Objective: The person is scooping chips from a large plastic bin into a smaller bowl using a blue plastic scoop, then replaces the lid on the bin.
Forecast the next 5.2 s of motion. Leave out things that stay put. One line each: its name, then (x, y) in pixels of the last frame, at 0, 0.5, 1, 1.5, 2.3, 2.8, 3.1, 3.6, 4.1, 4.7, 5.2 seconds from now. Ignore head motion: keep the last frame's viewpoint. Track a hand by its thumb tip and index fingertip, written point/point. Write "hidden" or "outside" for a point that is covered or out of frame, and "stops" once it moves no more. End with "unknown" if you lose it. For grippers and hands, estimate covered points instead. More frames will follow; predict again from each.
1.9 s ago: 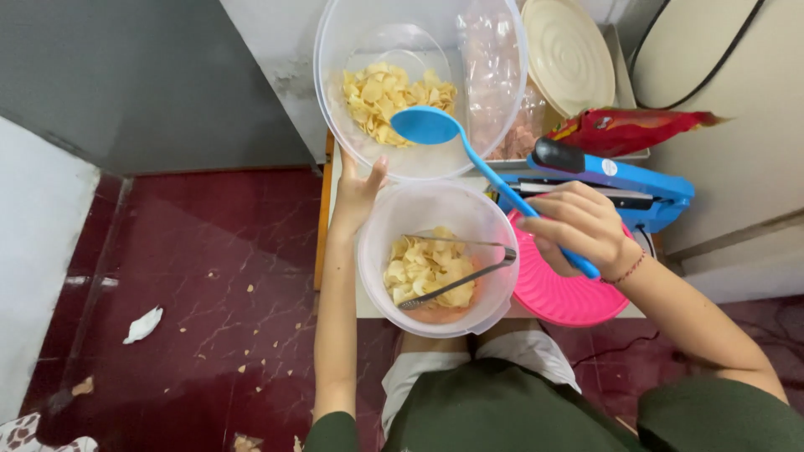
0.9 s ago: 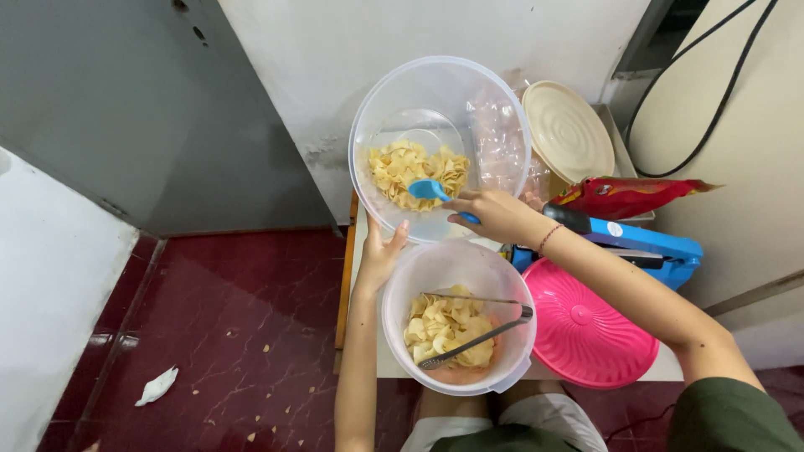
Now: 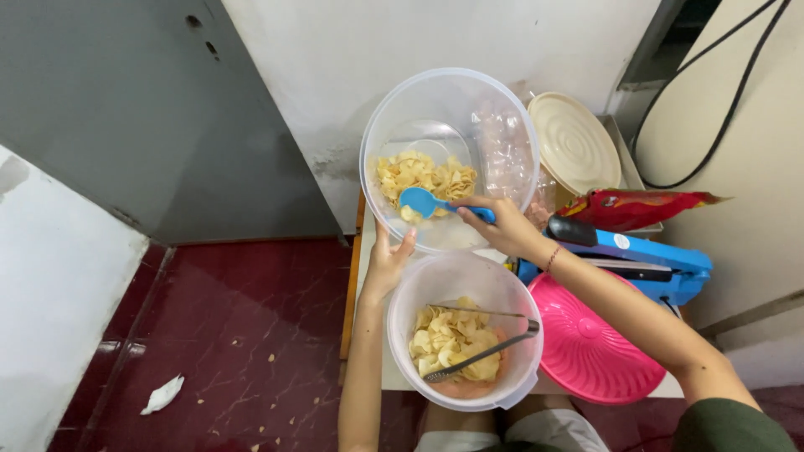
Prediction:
blue plastic scoop: (445, 206) (442, 195) (444, 193) (448, 197) (498, 270) (483, 209) (464, 201) (443, 199) stops
large clear plastic bin: (448, 161) (452, 161) (451, 159) (449, 160) (445, 157) (443, 154) (437, 145) (430, 166) (439, 181) stops
left hand: (415, 232)/(377, 199) (416, 232)/(377, 197) (415, 230)/(377, 195) (414, 228)/(375, 194) (411, 228)/(374, 198) (411, 221)/(373, 194) (391, 203)/(372, 186) (377, 178)/(383, 195) (494, 289)/(477, 235) outside (625, 450)/(636, 410)
right hand: (459, 212)/(451, 206) (478, 191)/(466, 185) (485, 186)/(471, 184) (490, 188)/(475, 186) (570, 300)/(548, 294) (508, 244)/(505, 233) (482, 208)/(478, 186) (501, 187)/(489, 174) (506, 269)/(484, 234) (660, 379)/(633, 362) (632, 376)/(610, 344)

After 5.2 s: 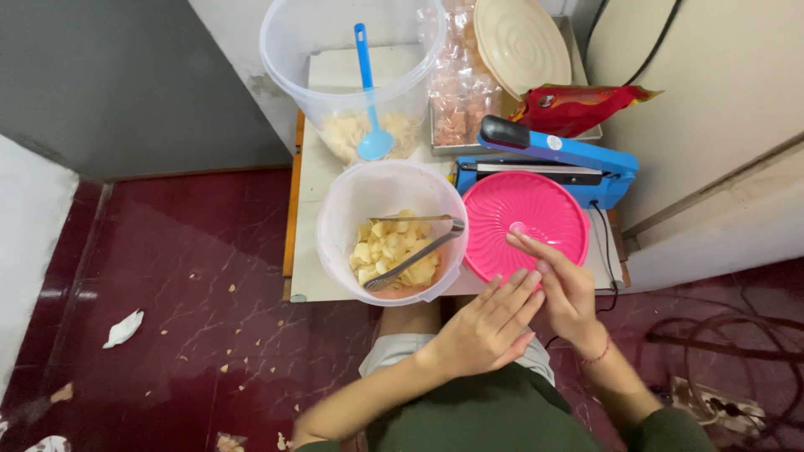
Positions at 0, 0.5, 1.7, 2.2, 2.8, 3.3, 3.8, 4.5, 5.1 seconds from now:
round cream ridged lid: (523, 48) (517, 34) outside outside outside (373, 6) (370, 31) (376, 29) (376, 46)
left hand: (531, 329)/(540, 293) (507, 99)/(510, 38) outside outside outside (281, 39)/(284, 40) (284, 74)/(299, 54) (335, 28)/(304, 7) (328, 35)/(300, 16)
right hand: (539, 262)/(521, 235) (513, 23)/(501, 23) outside outside outside outside (464, 18)/(434, 24) (396, 29)/(387, 12) (390, 35)/(385, 29)

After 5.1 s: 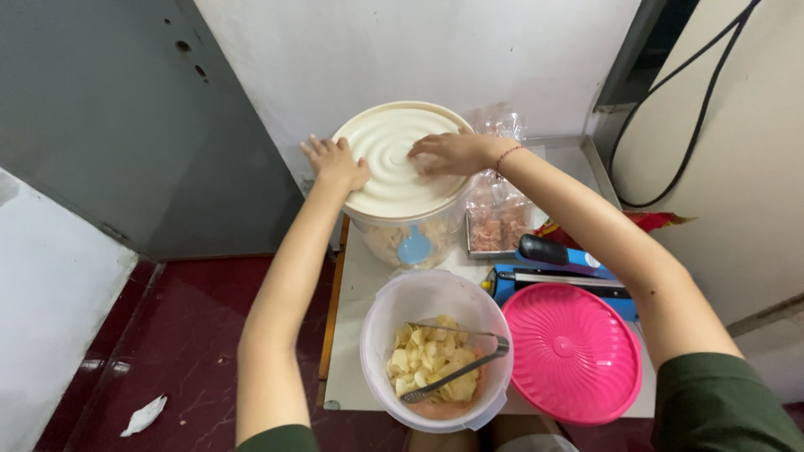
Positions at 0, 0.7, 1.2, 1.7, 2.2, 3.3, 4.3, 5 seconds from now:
large clear plastic bin: (407, 201) (407, 201) (407, 201) (407, 201) (407, 201) (407, 201) (395, 166) (395, 149)
round cream ridged lid: (403, 158) (393, 138) (396, 136) (396, 135) (394, 133) (382, 148) (381, 117) (386, 101)
left hand: (362, 156)/(340, 141) (356, 87)/(342, 107) (358, 84)/(342, 107) (359, 84)/(342, 107) (357, 83)/(339, 103) (363, 160)/(354, 151) (383, 153)/(379, 130) (387, 133)/(382, 114)
right hand: (414, 161)/(410, 154) (395, 76)/(422, 90) (403, 78)/(428, 89) (400, 72)/(424, 86) (395, 70)/(423, 87) (386, 149)/(394, 143) (383, 142)/(388, 126) (389, 125)/(393, 112)

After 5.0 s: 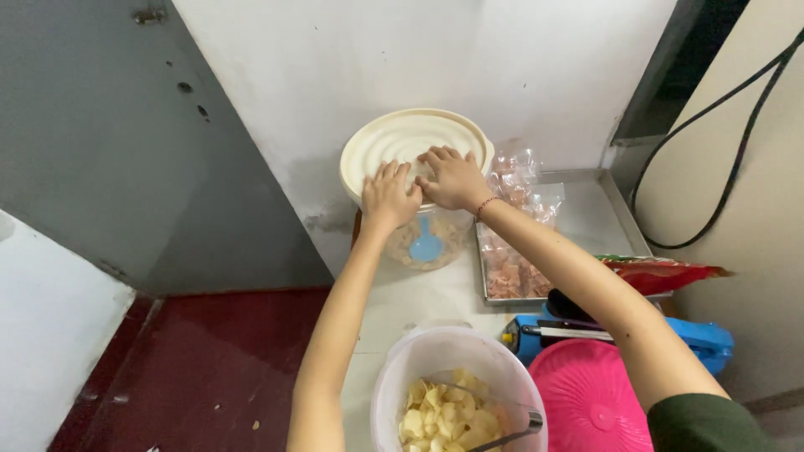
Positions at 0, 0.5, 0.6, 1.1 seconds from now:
left hand: (416, 187)/(410, 165) (424, 285)/(425, 239) (440, 356)/(441, 305) (451, 451)/(433, 401)
right hand: (417, 178)/(420, 163) (423, 298)/(415, 278) (452, 377)/(435, 344) outside/(485, 415)

